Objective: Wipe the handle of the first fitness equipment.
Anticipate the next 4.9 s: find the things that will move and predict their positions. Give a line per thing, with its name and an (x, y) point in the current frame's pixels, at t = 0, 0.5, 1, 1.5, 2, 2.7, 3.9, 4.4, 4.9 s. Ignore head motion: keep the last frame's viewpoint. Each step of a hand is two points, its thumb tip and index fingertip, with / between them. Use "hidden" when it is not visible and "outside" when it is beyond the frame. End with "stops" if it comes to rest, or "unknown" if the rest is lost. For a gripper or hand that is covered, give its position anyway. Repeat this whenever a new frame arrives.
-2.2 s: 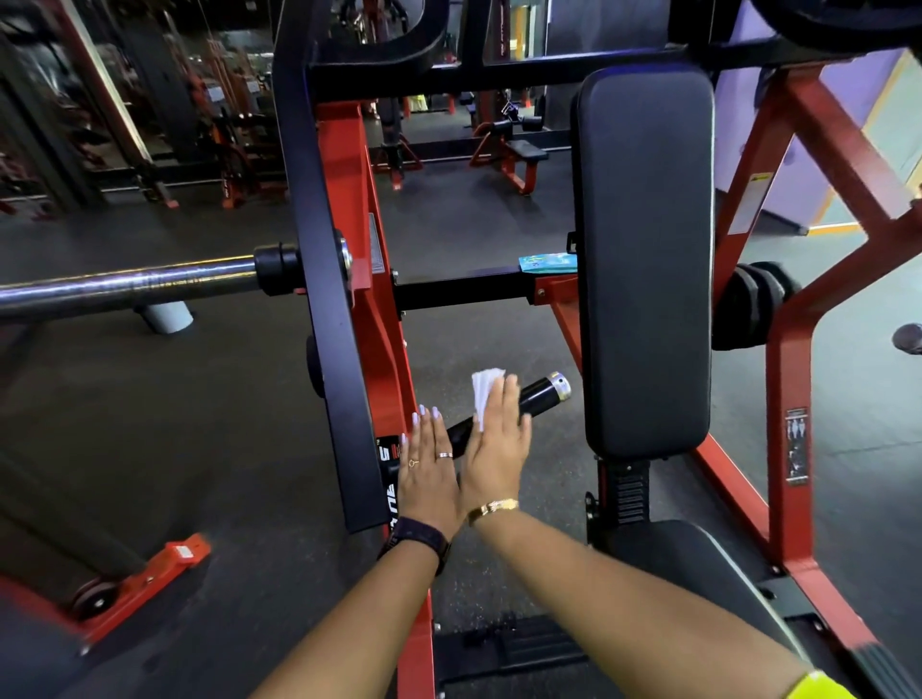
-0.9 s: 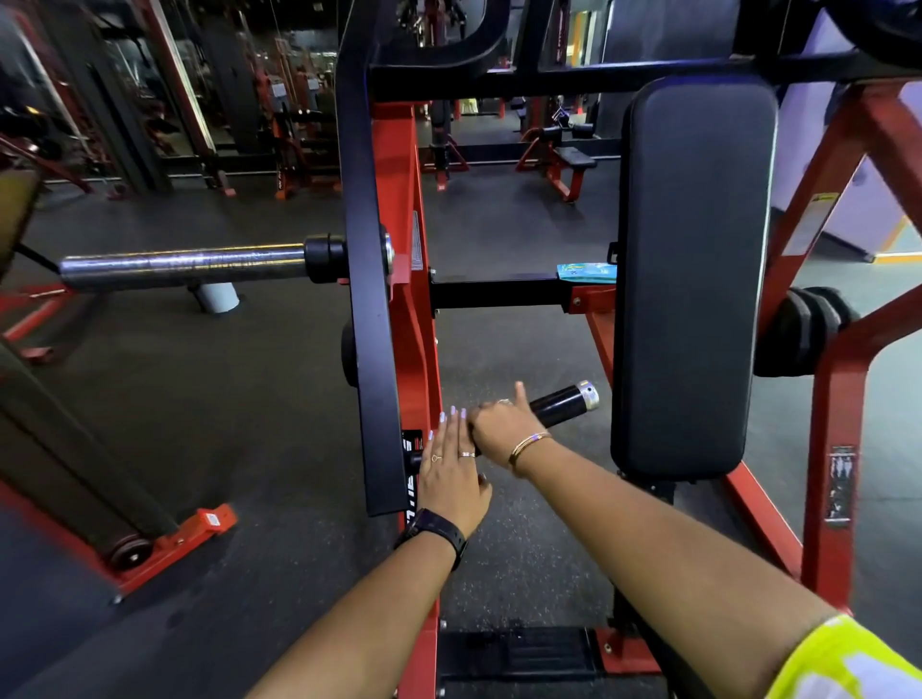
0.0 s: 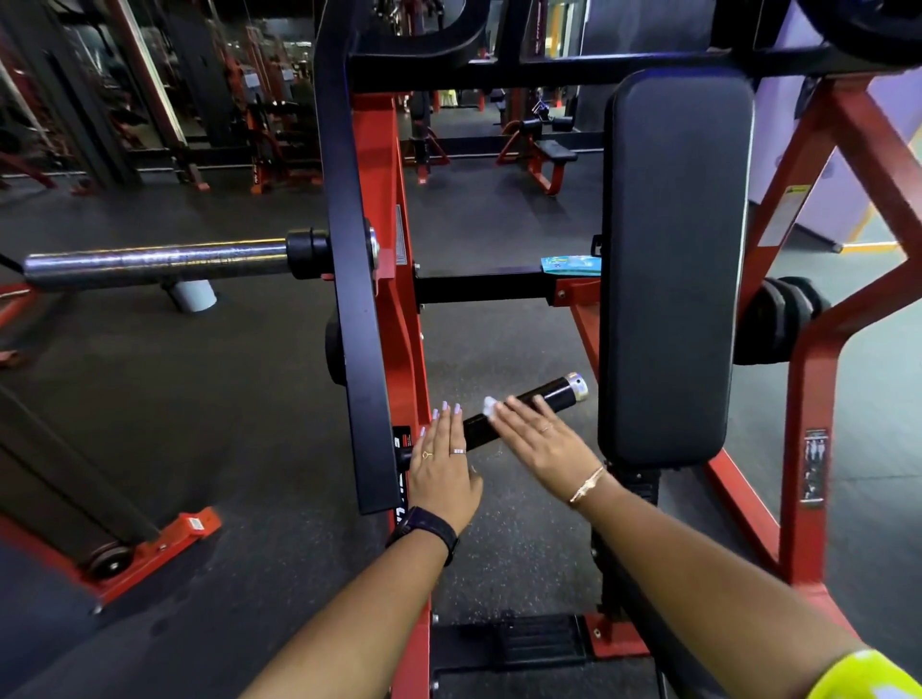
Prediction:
white cleaning wipe: (490, 406) (481, 406) (503, 416) (535, 391) (532, 391) (529, 392) (519, 417) (511, 414) (503, 414)
left hand: (471, 472)/(452, 408) (470, 489)/(453, 416) (472, 493)/(454, 415) (472, 497)/(457, 422) (474, 472)/(448, 408) (526, 481)/(517, 410) (478, 468)/(475, 414) (470, 490)/(454, 404) (474, 492)/(446, 417)
right hand: (528, 437)/(497, 410) (513, 447)/(482, 413) (541, 428)/(509, 393) (548, 415)/(544, 377) (461, 430)/(462, 414) (569, 425)/(538, 390) (482, 427)/(510, 390) (555, 440)/(526, 391) (469, 448)/(450, 416)

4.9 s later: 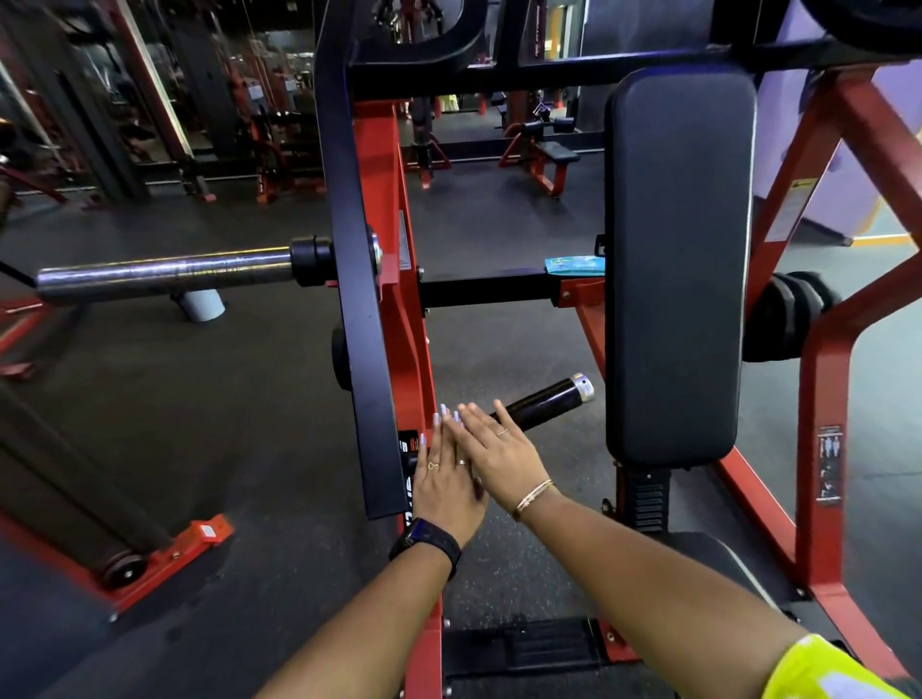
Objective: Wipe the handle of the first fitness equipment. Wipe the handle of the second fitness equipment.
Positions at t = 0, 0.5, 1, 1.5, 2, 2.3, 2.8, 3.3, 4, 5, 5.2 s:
white cleaning wipe: (508, 416) (500, 416) (548, 398) (719, 417) outside outside outside outside outside outside outside
left hand: (481, 495)/(452, 421) (476, 505)/(447, 425) (514, 483)/(502, 418) (707, 425)/(701, 377) outside outside outside outside outside outside outside
right hand: (475, 451)/(455, 419) (518, 412)/(505, 393) (569, 393)/(553, 388) (738, 439)/(733, 426) outside outside outside outside outside outside outside

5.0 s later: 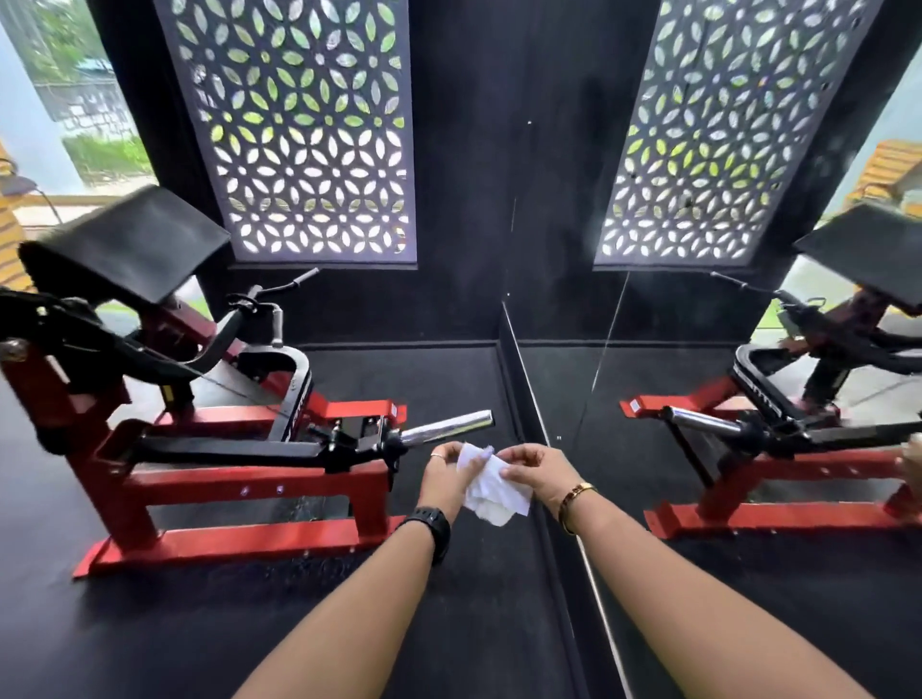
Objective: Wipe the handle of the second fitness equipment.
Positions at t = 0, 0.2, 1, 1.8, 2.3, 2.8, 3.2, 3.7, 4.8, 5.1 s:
white cleaning wipe: (491, 486) (488, 429) (497, 294) (412, 255) (339, 278) (342, 264) (356, 245) (329, 239) (302, 258) (296, 274)
left hand: (487, 453)/(472, 455) (481, 411)/(466, 397) (499, 286)/(475, 283) (403, 255)/(404, 247) (327, 276)/(324, 278) (343, 268)/(323, 264) (357, 252)/(341, 239) (326, 246)/(317, 236) (300, 279)/(281, 275) (297, 283)/(283, 282)
right hand: (501, 480)/(499, 463) (495, 427)/(492, 409) (507, 284)/(509, 281) (422, 258)/(411, 245) (348, 276)/(347, 270) (345, 256)/(348, 252) (360, 244)/(360, 241) (334, 239)/(335, 232) (307, 257)/(295, 255) (300, 272)/(290, 278)

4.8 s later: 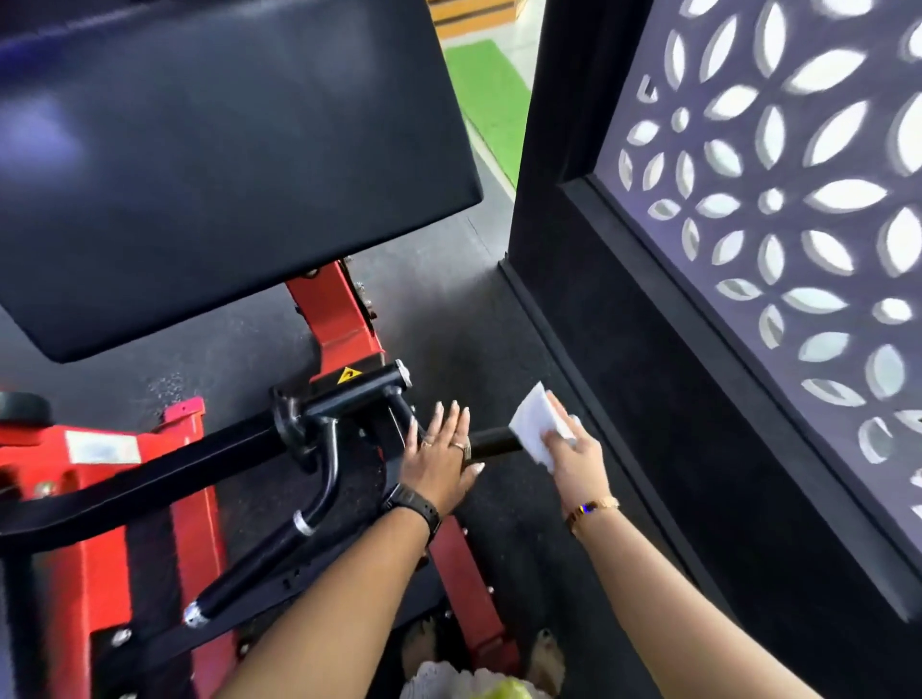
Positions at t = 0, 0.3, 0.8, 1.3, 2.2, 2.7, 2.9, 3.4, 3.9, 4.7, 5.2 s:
white cleaning wipe: (537, 424) (483, 441) (500, 436) (512, 430) (560, 424) (567, 422) (542, 421) (572, 419) (527, 416) (527, 438) (494, 436)
left hand: (478, 459)/(463, 403) (462, 461)/(459, 414) (475, 460)/(456, 409) (474, 472)/(462, 403) (455, 482)/(467, 409) (454, 483)/(467, 407) (452, 483)/(468, 407) (443, 482)/(468, 407) (464, 473)/(465, 407) (454, 490)/(463, 408) (463, 470)/(463, 408)
right hand: (547, 437)/(540, 395) (482, 460)/(478, 421) (497, 454)/(496, 430) (499, 454)/(506, 425) (551, 427)/(563, 417) (578, 418)/(561, 418) (555, 408)/(552, 406) (570, 412)/(570, 425) (481, 427)/(483, 440) (527, 430)/(538, 427) (469, 474)/(483, 428)

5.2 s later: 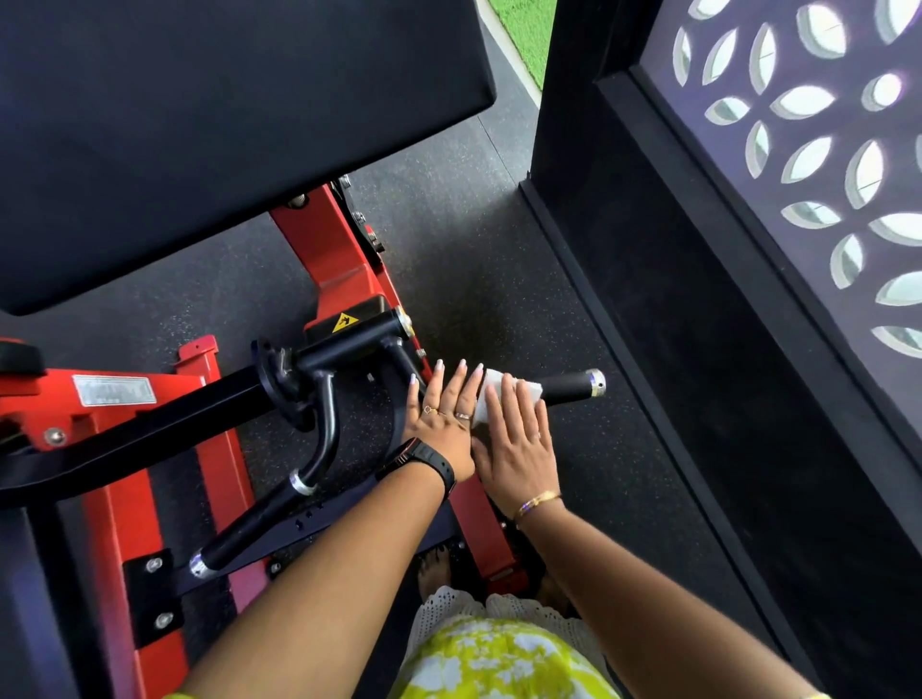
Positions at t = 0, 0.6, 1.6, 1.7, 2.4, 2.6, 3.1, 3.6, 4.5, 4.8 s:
white cleaning wipe: (504, 395) (488, 417) (506, 399) (507, 400) (501, 389) (483, 399) (458, 390) (530, 391) (309, 456) (249, 482)
left hand: (470, 430)/(469, 365) (465, 430)/(469, 364) (462, 429)/(468, 364) (466, 433)/(464, 365) (472, 418)/(463, 373) (452, 419)/(455, 364) (399, 408)/(407, 350) (456, 429)/(480, 371) (297, 527)/(265, 460) (231, 579)/(201, 515)
right hand: (476, 436)/(493, 385) (530, 396)/(478, 389) (486, 413)/(484, 387) (478, 418)/(483, 386) (500, 414)/(514, 375) (482, 449)/(478, 397) (438, 435)/(424, 406) (568, 426)/(538, 380) (330, 473)/(313, 437) (267, 504)/(252, 463)

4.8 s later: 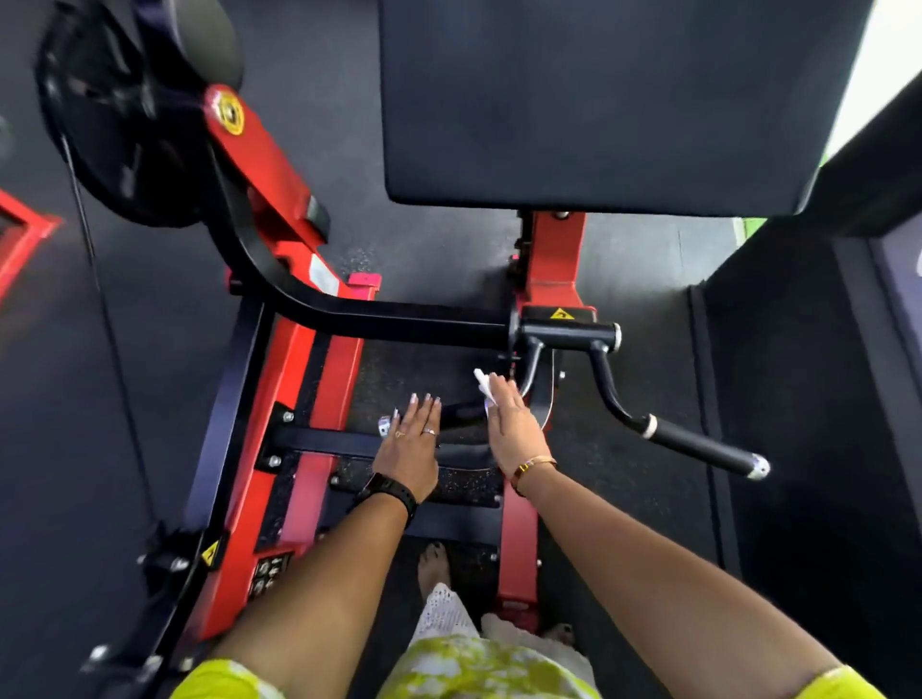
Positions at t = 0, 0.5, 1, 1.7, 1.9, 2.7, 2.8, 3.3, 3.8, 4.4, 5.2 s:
white cleaning wipe: (484, 385) (466, 403) (427, 416) (438, 405) (462, 399) (439, 421) (472, 409) (438, 405) (477, 401) (496, 394) (377, 420)
left hand: (425, 446)/(431, 389) (386, 423)/(382, 404) (393, 445)/(392, 393) (377, 457)/(386, 398) (370, 457)/(388, 398) (375, 468)/(389, 401) (375, 468)/(388, 401) (380, 470)/(388, 401) (377, 468)/(387, 400) (376, 468)/(387, 398) (380, 444)/(389, 435)
right hand: (493, 406)/(489, 374) (434, 431)/(441, 414) (458, 429)/(439, 388) (442, 441)/(419, 405) (444, 419)/(427, 394) (461, 459)/(424, 432) (495, 449)/(456, 416) (427, 451)/(427, 414) (441, 428)/(452, 404) (499, 435)/(486, 399) (381, 431)/(383, 424)

